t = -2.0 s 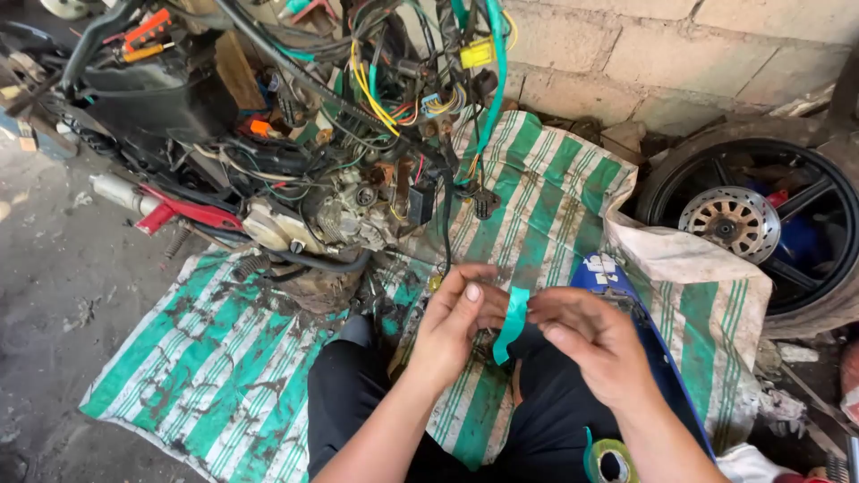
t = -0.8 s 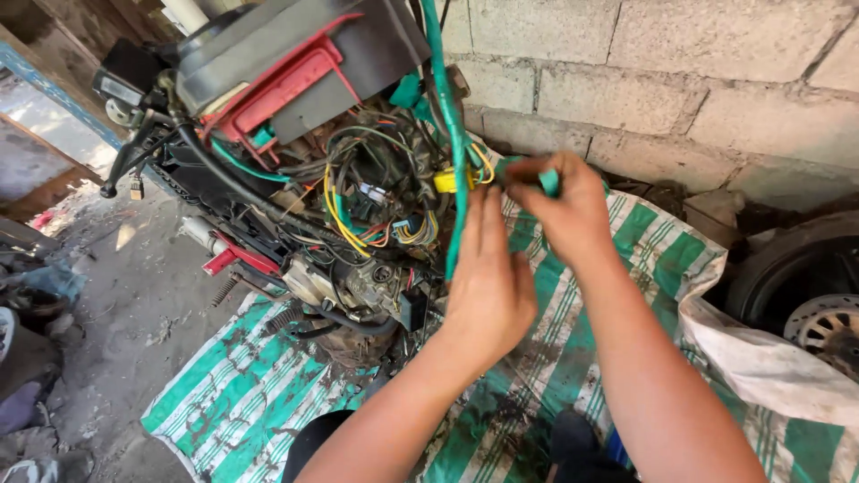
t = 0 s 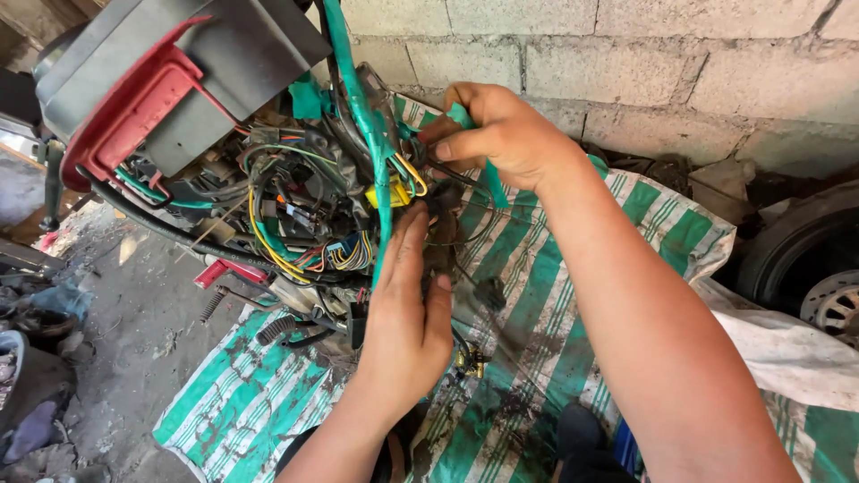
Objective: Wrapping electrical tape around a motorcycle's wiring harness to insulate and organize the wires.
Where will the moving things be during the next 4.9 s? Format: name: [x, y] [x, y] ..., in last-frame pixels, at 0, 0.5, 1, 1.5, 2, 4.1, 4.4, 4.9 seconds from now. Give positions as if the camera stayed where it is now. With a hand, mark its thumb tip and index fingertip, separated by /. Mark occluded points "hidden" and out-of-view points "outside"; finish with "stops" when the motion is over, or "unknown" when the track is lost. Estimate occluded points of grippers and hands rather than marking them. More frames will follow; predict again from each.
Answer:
strip of green electrical tape: [481, 154] [485, 148] [472, 156] [469, 155] [472, 164] hidden hidden [537, 216]
thin black and green wire bundle: [456, 177] [459, 176] [446, 186] [441, 197] [439, 201] hidden hidden [500, 185]
left hand: [440, 286]/[427, 218] [456, 264]/[428, 205] [460, 235]/[432, 192] [477, 254]/[432, 213] [508, 301]/[460, 254] [429, 305]/[425, 287] [433, 331]/[422, 289] [507, 394]/[511, 376]
right hand: [447, 152]/[442, 118] [444, 160]/[447, 131] [436, 166]/[443, 133] [441, 154]/[435, 128] [444, 164]/[431, 132] unknown

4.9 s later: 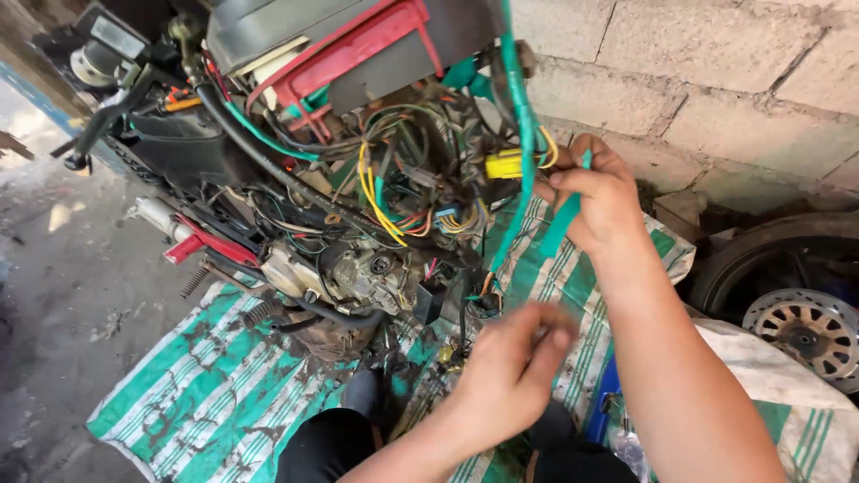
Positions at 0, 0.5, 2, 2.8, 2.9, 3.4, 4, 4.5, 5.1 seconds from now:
strip of green electrical tape: [566, 215] [575, 193] [566, 226] [539, 205] [534, 190] [543, 135] [543, 185] [566, 199] [580, 234]
thin black and green wire bundle: [540, 188] [544, 170] [528, 180] [518, 202] [517, 203] [519, 208] [522, 199] [515, 205] [508, 224]
left hand: [552, 336]/[555, 323] [545, 214]/[514, 175] [518, 221]/[515, 201] [515, 228]/[518, 207] [519, 228]/[520, 209] [524, 217]/[515, 210] [550, 222]/[517, 197] [520, 220]/[508, 198] [512, 245]/[506, 214]
right hand: [558, 186]/[576, 162] [560, 194]/[577, 163] [560, 203]/[579, 184] [519, 197]/[539, 177] [513, 181]/[535, 165] [513, 143]/[532, 130] [512, 175]/[537, 151] [567, 184]/[595, 168] [562, 229]/[579, 195]

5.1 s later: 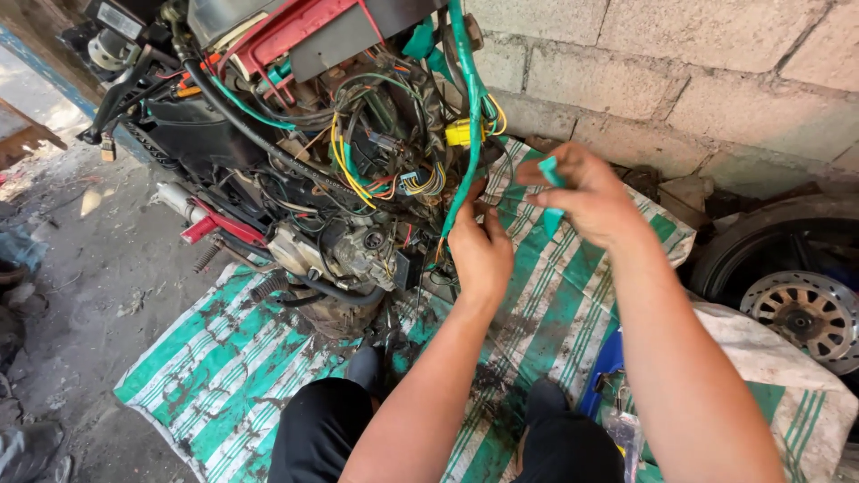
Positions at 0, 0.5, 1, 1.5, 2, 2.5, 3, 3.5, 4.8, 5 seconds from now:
strip of green electrical tape: [553, 199] [517, 210] [525, 202] [541, 217] [533, 176] [508, 195] [503, 187] [505, 180] [502, 193] [503, 196]
left hand: [487, 211]/[481, 181] [488, 198]/[484, 182] [480, 210]/[480, 184] [482, 194]/[485, 178] [484, 195]/[493, 182] [492, 191]/[491, 180] [493, 195]/[493, 179] [493, 191]/[496, 179] [482, 183]/[486, 186] [480, 178]/[489, 185]
right hand: [536, 194]/[552, 160] [510, 224]/[513, 201] [519, 233]/[527, 184] [517, 234]/[526, 186] [530, 186]/[534, 175] [513, 205]/[510, 187] [512, 193]/[503, 180] [511, 183]/[500, 150] [486, 181]/[484, 169] [478, 187]/[479, 177]

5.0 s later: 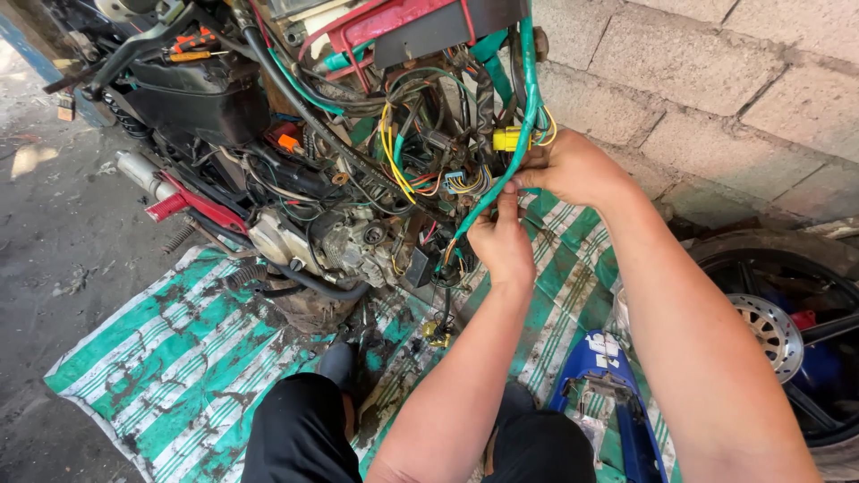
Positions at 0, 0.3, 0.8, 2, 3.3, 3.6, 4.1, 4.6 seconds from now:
strip of green electrical tape: [525, 197] [522, 192] [527, 187] [516, 186] [520, 187] [513, 197] [548, 200] [554, 198]
thin black and green wire bundle: [511, 188] [508, 186] [514, 183] [508, 183] [516, 189] [520, 196] stops
left hand: [507, 178]/[514, 186] [497, 179]/[505, 183] [512, 181]/[511, 178] [503, 188]/[512, 181] [517, 189]/[499, 200] [526, 199]/[512, 203] [522, 243]/[516, 240] [500, 206]/[505, 206]
right hand: [502, 187]/[502, 176] [501, 178]/[498, 173] [506, 176]/[504, 169] [512, 184]/[518, 174] [523, 170]/[517, 169] [521, 173]/[515, 171] [527, 182]/[527, 169] [537, 183]/[538, 169]

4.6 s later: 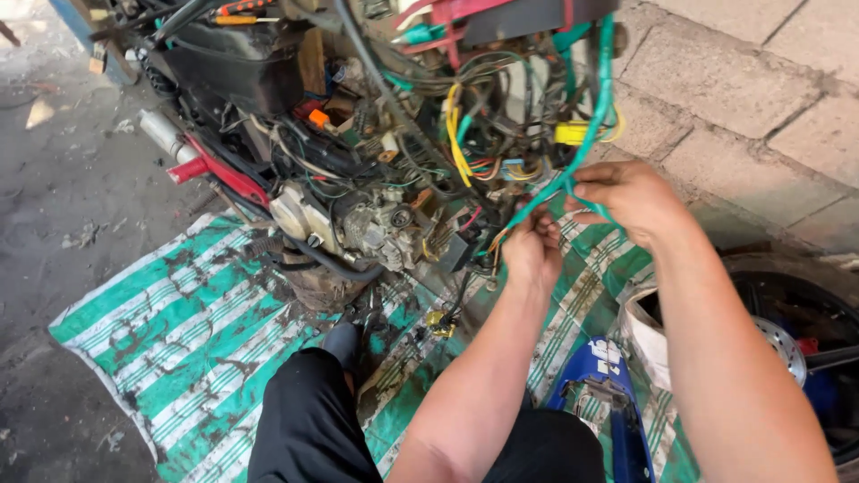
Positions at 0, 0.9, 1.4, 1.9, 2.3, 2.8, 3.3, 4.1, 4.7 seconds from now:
strip of green electrical tape: [591, 205] [609, 211] [599, 211] [588, 201] [580, 197] [576, 202] [566, 200] [552, 207] [572, 213]
left hand: [528, 209]/[535, 209] [538, 196]/[540, 191] [540, 199]/[539, 195] [533, 194]/[540, 194] [555, 198]/[550, 198] [556, 198]/[557, 197] [556, 197]/[557, 196] [554, 199]/[549, 202] [553, 196]/[549, 199]
right hand: [575, 189]/[576, 174] [590, 188]/[583, 178] [587, 193]/[579, 179] [571, 185]/[566, 171] [572, 185]/[564, 175] [556, 191]/[558, 181] [567, 191]/[560, 180] [552, 182]/[552, 190] [575, 192]/[575, 203]

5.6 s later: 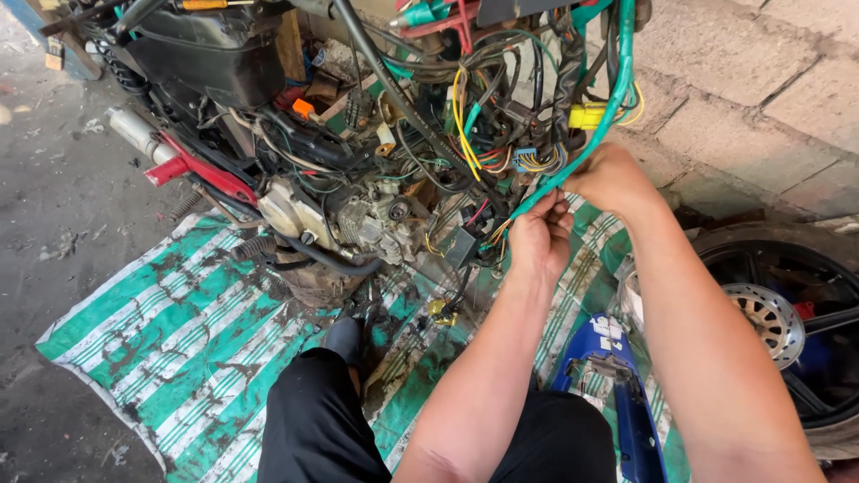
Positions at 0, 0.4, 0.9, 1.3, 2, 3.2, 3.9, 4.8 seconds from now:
strip of green electrical tape: [565, 193] [566, 189] [579, 200] [560, 194] [562, 195] [537, 202] [561, 218] [551, 195]
thin black and green wire bundle: [557, 196] [556, 194] [561, 199] [556, 198] [556, 200] [541, 210] [545, 203] [547, 201]
left hand: [553, 192]/[549, 193] [551, 190]/[550, 193] [551, 191]/[549, 195] [550, 192]/[546, 194] [552, 190]/[552, 192] [534, 205]/[538, 208] [542, 199]/[542, 202] [542, 195]/[544, 206]
right hand: [551, 188]/[562, 182] [570, 178]/[565, 159] [565, 185]/[569, 184] [542, 191]/[550, 186] [557, 185]/[558, 176] [538, 178]/[546, 192] [561, 198]/[564, 189] [557, 198]/[554, 181]

